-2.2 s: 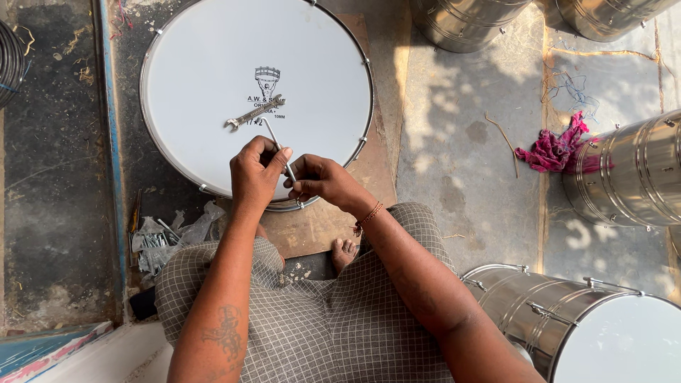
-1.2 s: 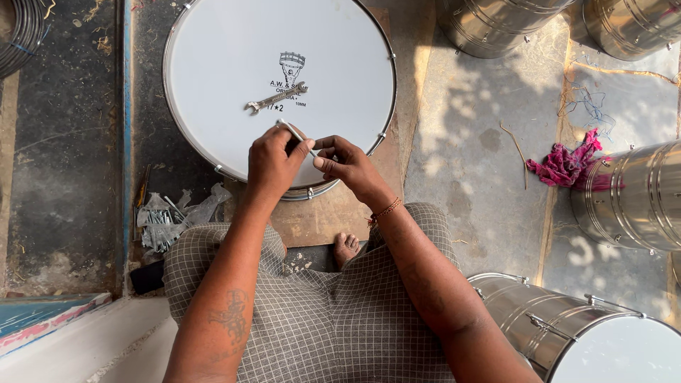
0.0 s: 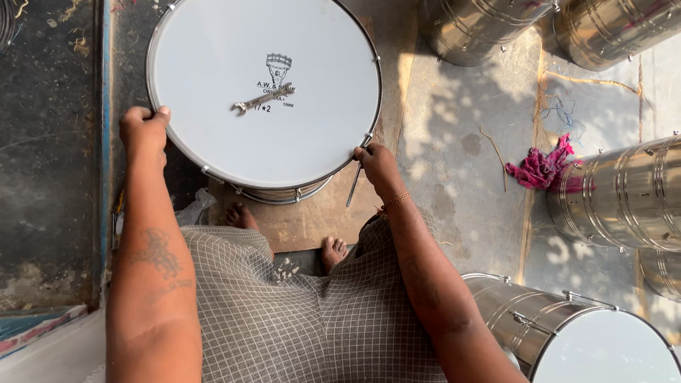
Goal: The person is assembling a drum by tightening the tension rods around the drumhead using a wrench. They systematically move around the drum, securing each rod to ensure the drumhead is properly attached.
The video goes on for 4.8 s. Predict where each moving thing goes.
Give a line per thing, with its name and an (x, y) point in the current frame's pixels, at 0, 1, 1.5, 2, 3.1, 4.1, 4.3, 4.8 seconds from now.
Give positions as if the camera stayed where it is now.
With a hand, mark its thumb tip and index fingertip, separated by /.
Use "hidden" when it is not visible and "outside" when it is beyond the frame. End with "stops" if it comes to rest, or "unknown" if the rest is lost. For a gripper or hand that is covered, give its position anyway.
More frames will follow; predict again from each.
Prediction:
steel drum with white drumhead: (264, 87) (247, 86) stops
hooked metal tension rod: (355, 179) (352, 162) (367, 152) (353, 157) hidden hidden hidden hidden
left hand: (163, 115)/(156, 120) (355, 165)/(356, 174) (324, 126)/(319, 127) (329, 136)/(324, 137) (375, 157)/(369, 143) (391, 164)/(379, 132) stops
right hand: (356, 149)/(357, 160) (359, 124)/(355, 137) (377, 143)/(376, 139) (358, 156)/(363, 152) (344, 183)/(348, 181) (333, 177)/(341, 166) stops

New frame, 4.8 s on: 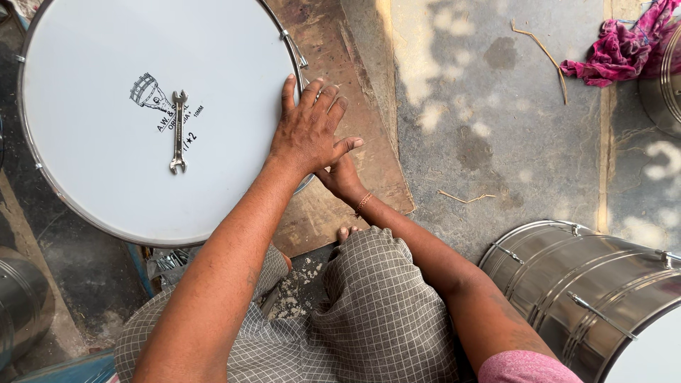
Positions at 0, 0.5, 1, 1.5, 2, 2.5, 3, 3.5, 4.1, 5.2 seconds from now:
steel drum with white drumhead: (164, 111) (164, 111) (164, 111) (164, 111) (164, 111) (164, 111) (164, 111) (164, 111) (164, 111) (229, 111)
left hand: (359, 143)/(339, 100) (357, 142)/(337, 100) (357, 134)/(335, 101) (352, 135)/(325, 110) (355, 136)/(327, 112) (354, 139)/(328, 109) (353, 141)/(327, 107) (347, 135)/(324, 101) (344, 120)/(329, 91) (193, 228)/(203, 234)
right hand: (313, 165)/(320, 152) (335, 136)/(337, 120) (326, 157)/(335, 128) (344, 118)/(355, 100) (311, 164)/(314, 153) (313, 156)/(313, 146) (312, 153)/(316, 141) (308, 146)/(308, 126) (335, 181)/(335, 163) (332, 130)/(336, 115)

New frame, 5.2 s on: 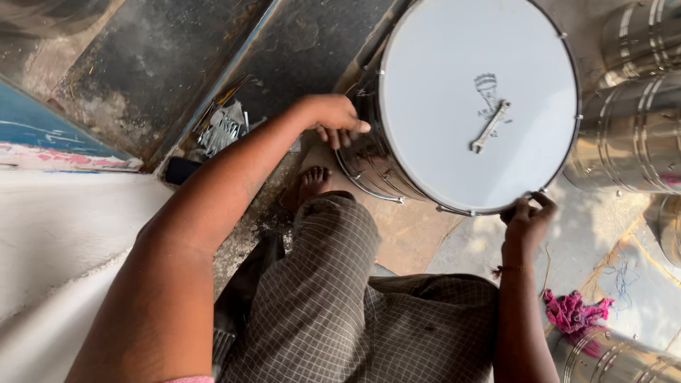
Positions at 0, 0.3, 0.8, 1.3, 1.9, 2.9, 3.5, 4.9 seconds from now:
steel drum with white drumhead: (468, 109) (470, 110) (488, 122) (492, 122) (486, 101) (553, 109) stops
hooked metal tension rod: hidden hidden hidden hidden (279, 46) (491, 164) (496, 168) (485, 156)
left hand: (363, 129)/(349, 136) (263, 113)/(258, 113) (267, 108)/(261, 102) (269, 120)/(262, 118) (286, 46)/(284, 49) (507, 175)/(496, 172) (513, 178)/(501, 173) (491, 166)/(476, 160)
right hand: (522, 199)/(534, 195) (522, 203)/(533, 195) (534, 214)/(538, 204) (540, 213)/(543, 207) (543, 199)/(566, 189) (462, 195)/(481, 193) (455, 197)/(480, 196) (464, 193)/(465, 188)

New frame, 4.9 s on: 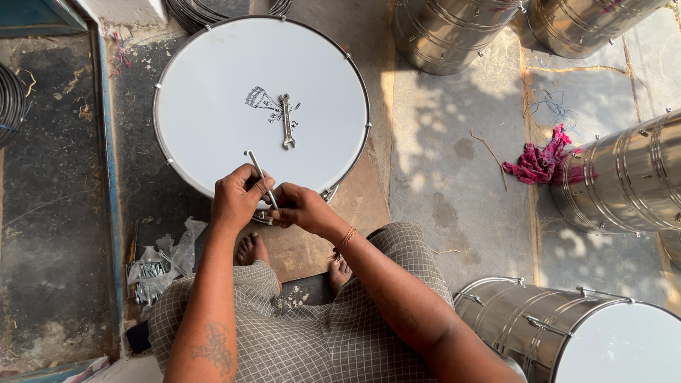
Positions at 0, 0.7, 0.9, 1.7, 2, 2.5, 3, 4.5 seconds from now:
steel drum with white drumhead: (261, 117) (261, 117) (261, 117) (261, 117) (261, 117) (261, 118) (243, 124) (232, 116)
hooked metal tension rod: (262, 179) (259, 178) (259, 178) (262, 180) (312, 179) (343, 188) (352, 126) (336, 163)
left hand: (273, 179)/(264, 184) (271, 177)/(265, 180) (271, 176)/(263, 179) (269, 180)/(261, 185) (272, 181)/(263, 185) (179, 163)/(166, 159) (239, 211)/(224, 213) (327, 175)/(314, 167)
right hand: (269, 214)/(275, 207) (268, 216)/(280, 207) (267, 218)/(278, 206) (286, 190)/(294, 189) (312, 164)/(313, 174) (338, 169)/(341, 177) (343, 106)/(347, 111) (331, 169)/(338, 161)

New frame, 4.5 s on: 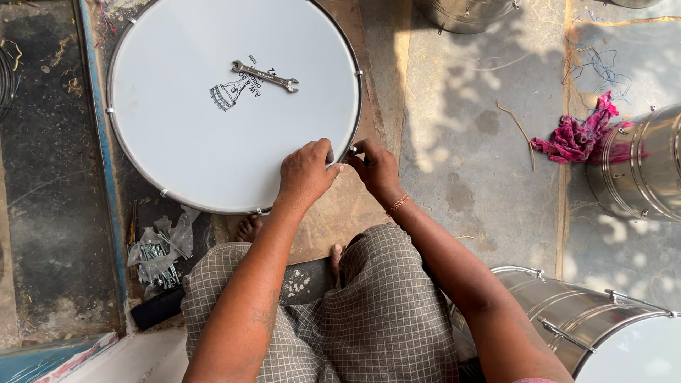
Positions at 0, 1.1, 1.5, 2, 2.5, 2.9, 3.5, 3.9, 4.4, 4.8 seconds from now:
left hand: (340, 169)/(325, 160) (380, 152)/(379, 119) (387, 152)/(385, 111) (387, 151)/(380, 112) (386, 150)/(378, 112) (384, 149)/(377, 112) (385, 148)/(377, 112) (382, 149)/(374, 117) (376, 155)/(373, 115) (376, 157)/(370, 117)
right hand: (347, 158)/(355, 150) (350, 185)/(353, 183) (342, 177)/(349, 172) (342, 171)/(346, 170) (338, 171)/(344, 167) (341, 171)/(344, 166) (349, 161)/(352, 152) (376, 148)/(381, 136) (341, 173)/(347, 162) (341, 176)/(349, 166)

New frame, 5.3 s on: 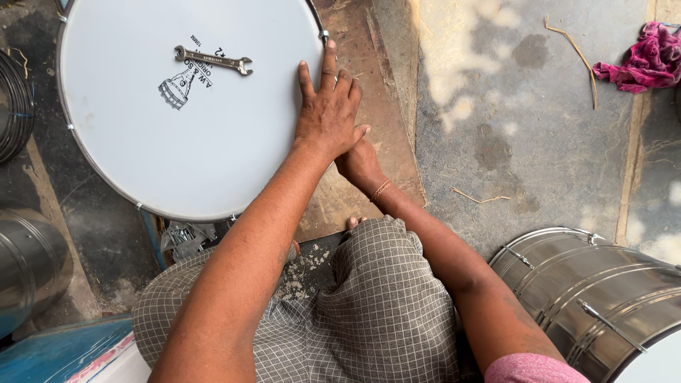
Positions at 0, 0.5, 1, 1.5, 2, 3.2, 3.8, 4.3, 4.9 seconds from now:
steel drum with white drumhead: (197, 87) (197, 87) (197, 87) (197, 87) (197, 87) (197, 87) (214, 98) (194, 70) (172, 70)
open-ended steel wrench: (214, 60) (214, 60) (214, 60) (214, 60) (214, 60) (261, 99) (327, 139) (336, 29) (306, 16)
left hand: (366, 130)/(354, 82) (365, 131)/(349, 86) (365, 129)/(350, 84) (366, 128)/(351, 81) (370, 128)/(358, 81) (262, 182)/(240, 164) (170, 143)/(169, 144) (202, 154)/(203, 155) (317, 185)/(315, 179)
right hand: (336, 146)/(341, 139) (335, 151)/(342, 144) (337, 144)/(344, 144) (340, 141)/(344, 141) (342, 141)/(342, 137) (287, 101)/(292, 90) (332, 133)/(341, 117) (350, 39)/(360, 29) (330, 35)/(339, 20)

